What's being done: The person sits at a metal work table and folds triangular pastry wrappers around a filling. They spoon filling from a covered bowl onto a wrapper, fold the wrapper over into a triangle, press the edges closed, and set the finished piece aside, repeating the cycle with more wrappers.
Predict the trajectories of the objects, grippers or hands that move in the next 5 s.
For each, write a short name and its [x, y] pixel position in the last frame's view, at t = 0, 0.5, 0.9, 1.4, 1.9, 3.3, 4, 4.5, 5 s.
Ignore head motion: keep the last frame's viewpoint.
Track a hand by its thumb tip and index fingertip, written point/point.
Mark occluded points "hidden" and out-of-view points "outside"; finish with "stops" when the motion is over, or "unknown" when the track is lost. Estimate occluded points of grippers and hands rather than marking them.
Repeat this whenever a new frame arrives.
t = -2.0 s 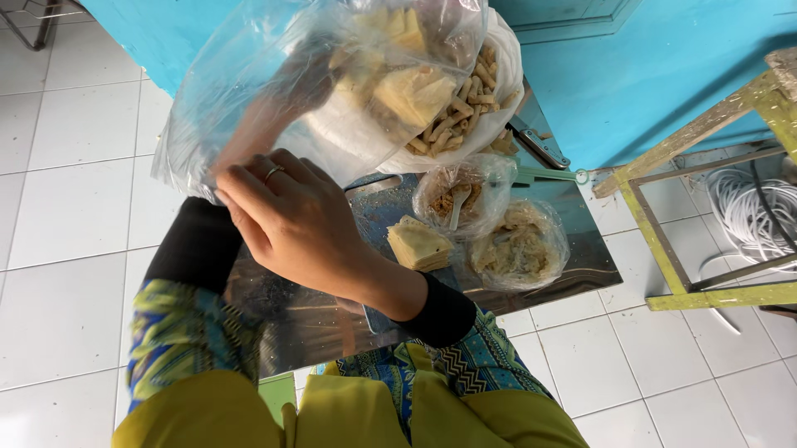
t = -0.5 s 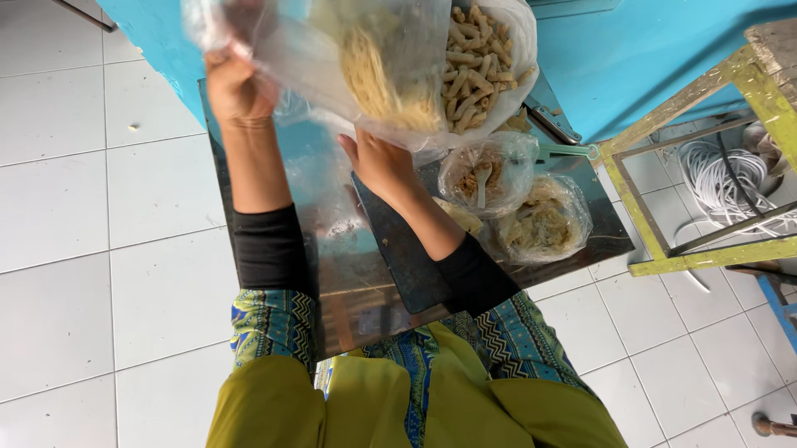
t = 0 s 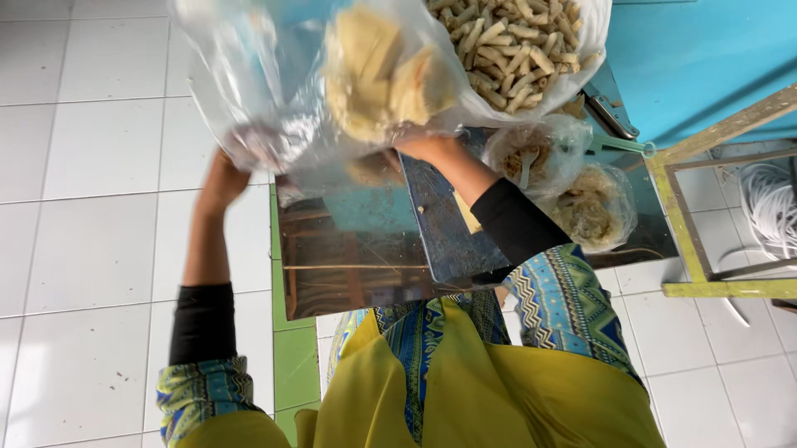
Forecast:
clear plastic bag of pastry wrappers: [342, 77] [310, 85] [305, 78] [309, 62] [310, 62] [303, 73] stops
stack of triangular pastry wrappers: [470, 214] [470, 214] [470, 214] [470, 214] [470, 214] [470, 214] [483, 200] [462, 169] [447, 153]
left hand: [281, 140]/[280, 107] [163, 156]/[136, 127] [383, 78]/[365, 33] [379, 53]/[356, 15] [386, 52]/[359, 14] outside [499, 208]/[454, 174] [458, 176]/[456, 132] [433, 155]/[436, 121]
right hand: [364, 125]/[368, 112] [442, 147]/[427, 139] [468, 184]/[456, 166] [523, 201]/[518, 191] [540, 198]/[538, 188] [544, 193]/[554, 180] [532, 194]/[539, 184] [468, 201]/[493, 143] [456, 157]/[460, 135]

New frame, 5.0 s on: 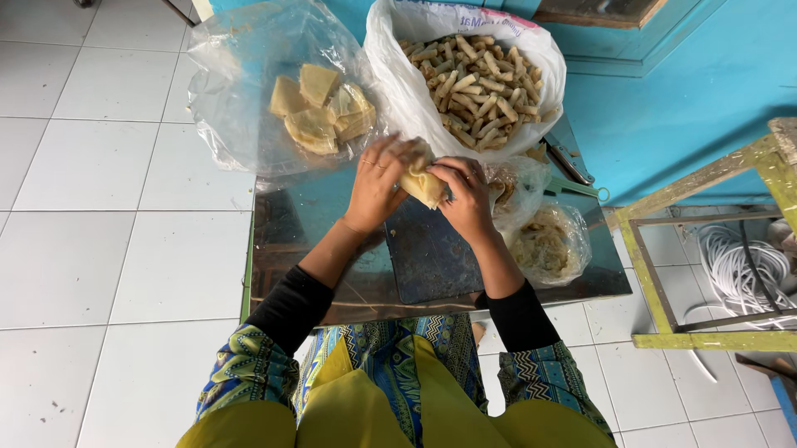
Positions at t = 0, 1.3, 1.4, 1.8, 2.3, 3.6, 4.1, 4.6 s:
stack of triangular pastry wrappers: [421, 180] [398, 177] [398, 176] [397, 175] [397, 188] [397, 200] stops
left hand: [408, 182]/[411, 150] [405, 187]/[407, 168] [400, 191]/[405, 168] [399, 187]/[392, 156] [393, 197]/[392, 174] [420, 248]/[414, 235] [423, 252]/[420, 237] [423, 253]/[420, 239]
right hand: [429, 186]/[433, 165] [405, 199]/[407, 186] [407, 197]/[406, 185] [407, 191]/[408, 185] [408, 182]/[411, 181] [557, 265]/[547, 251] [518, 283]/[528, 268] [516, 286]/[535, 262]

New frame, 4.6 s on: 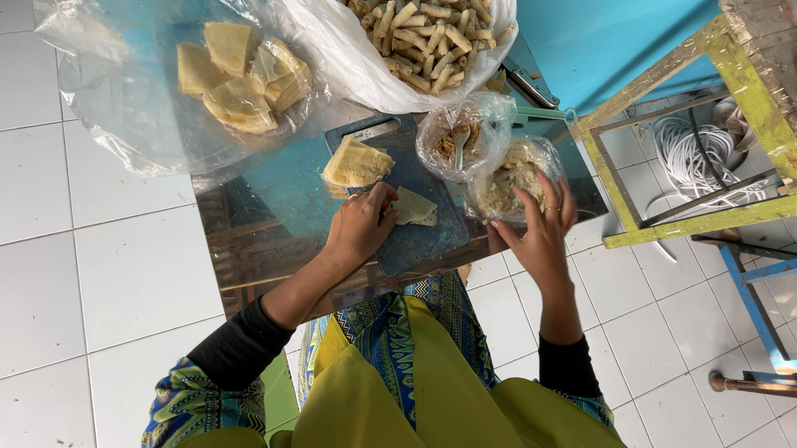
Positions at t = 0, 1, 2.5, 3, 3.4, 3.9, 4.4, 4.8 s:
right hand: [494, 226]/[509, 198] [496, 217]/[508, 192] [439, 204]/[423, 203] [441, 204]/[421, 198] [431, 198]/[403, 190] [444, 199]/[411, 192] [434, 213]/[401, 214] [443, 208]/[409, 201]

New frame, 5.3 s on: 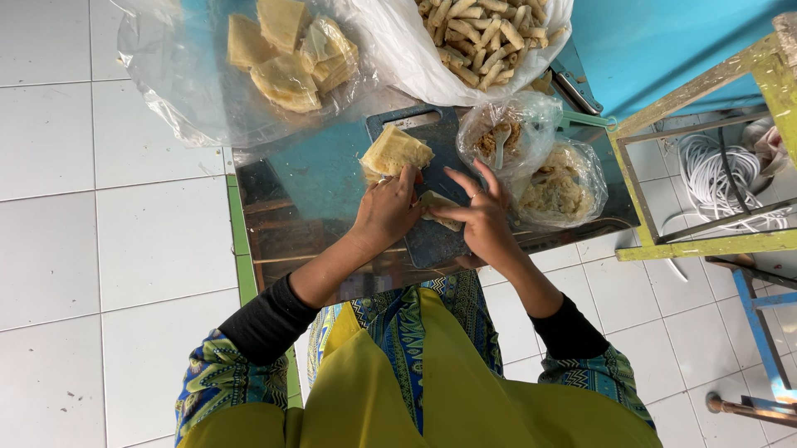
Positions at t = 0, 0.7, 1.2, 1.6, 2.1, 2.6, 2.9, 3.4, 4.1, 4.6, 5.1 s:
small white plastic spoon: [501, 147] [501, 147] [501, 147] [520, 138] [529, 122] [524, 126] [526, 129] [516, 130] [516, 136] [516, 138] [528, 136]
right hand: [466, 207]/[435, 208] [454, 240]/[449, 205] [501, 181]/[505, 162] [528, 151]/[531, 149] [540, 111]/[551, 102] [546, 114]/[536, 114] [552, 116]/[538, 119] [540, 122]/[524, 125] [543, 130]/[526, 132] [543, 131]/[528, 135] [571, 128]/[555, 131]

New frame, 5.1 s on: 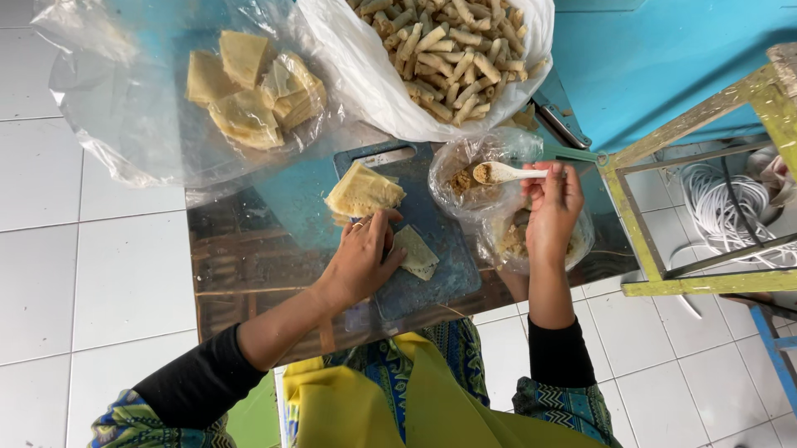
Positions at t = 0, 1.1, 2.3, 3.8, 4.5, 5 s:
small white plastic spoon: [511, 173] [427, 255] [490, 185] stops
left hand: [403, 251]/[398, 220] [391, 260]/[392, 225] [392, 284]/[399, 241] [400, 261]/[399, 253] [397, 255]/[386, 248] [396, 247]/[387, 241]
right hand: [556, 164]/[540, 167] [463, 273]/[456, 266] [431, 272]/[443, 266] [420, 261]/[419, 254] [415, 254]/[421, 248] [411, 248]/[420, 240]

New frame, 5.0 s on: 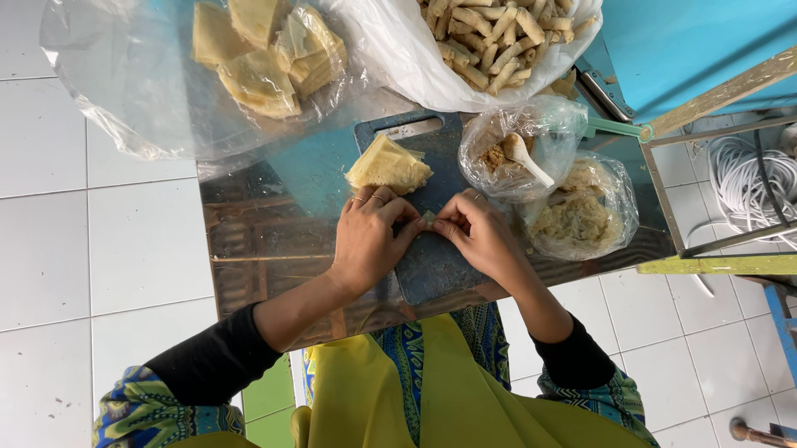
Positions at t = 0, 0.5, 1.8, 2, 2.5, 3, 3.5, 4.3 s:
single pastry wrapper: hidden hidden [389, 155] [397, 153] [437, 119] [439, 242] [446, 248] [446, 248]
left hand: [420, 224]/[411, 217] [423, 217]/[416, 216] [385, 166]/[367, 130] [398, 177]/[367, 145] [379, 173]/[367, 150] [439, 237]/[415, 207] [427, 250]/[411, 242] [427, 251]/[410, 243]
right hand: [435, 225]/[444, 216] [443, 217]/[444, 209] [403, 168]/[408, 154] [412, 159]/[409, 152] [463, 114]/[454, 112] [460, 265]/[450, 236] [600, 238]/[566, 207] [560, 212]/[565, 210]

